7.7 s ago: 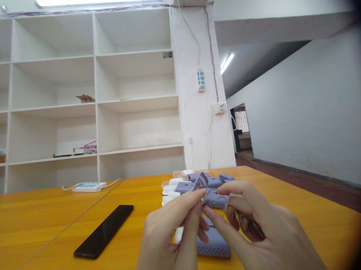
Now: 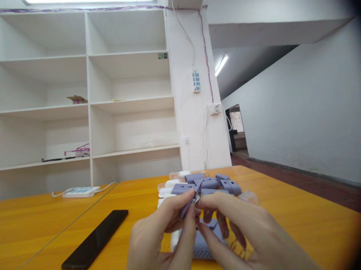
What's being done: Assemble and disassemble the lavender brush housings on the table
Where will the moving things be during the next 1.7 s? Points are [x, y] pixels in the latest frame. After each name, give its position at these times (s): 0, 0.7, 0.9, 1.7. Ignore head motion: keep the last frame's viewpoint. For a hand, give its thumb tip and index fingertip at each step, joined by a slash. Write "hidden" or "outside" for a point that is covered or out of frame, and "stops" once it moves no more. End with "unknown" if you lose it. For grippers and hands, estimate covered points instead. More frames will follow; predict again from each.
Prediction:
small lavender end cap with cord and ring: [192, 199] [194, 201] [195, 200] [197, 216]
left hand: [196, 212]/[195, 196] [190, 196]/[191, 192] [189, 193]/[192, 191] [199, 230]/[194, 213]
right hand: [213, 224]/[204, 219] [201, 200]/[195, 202] [201, 199]/[201, 209] [201, 205]/[223, 229]

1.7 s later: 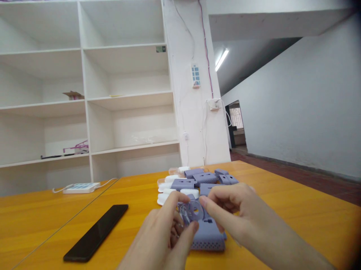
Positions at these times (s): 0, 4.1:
small lavender end cap with cord and ring: [195, 210] [201, 185]
left hand: [198, 223]/[193, 207] [203, 194]/[210, 211]
right hand: [200, 199]/[221, 222] [215, 189]/[215, 198]

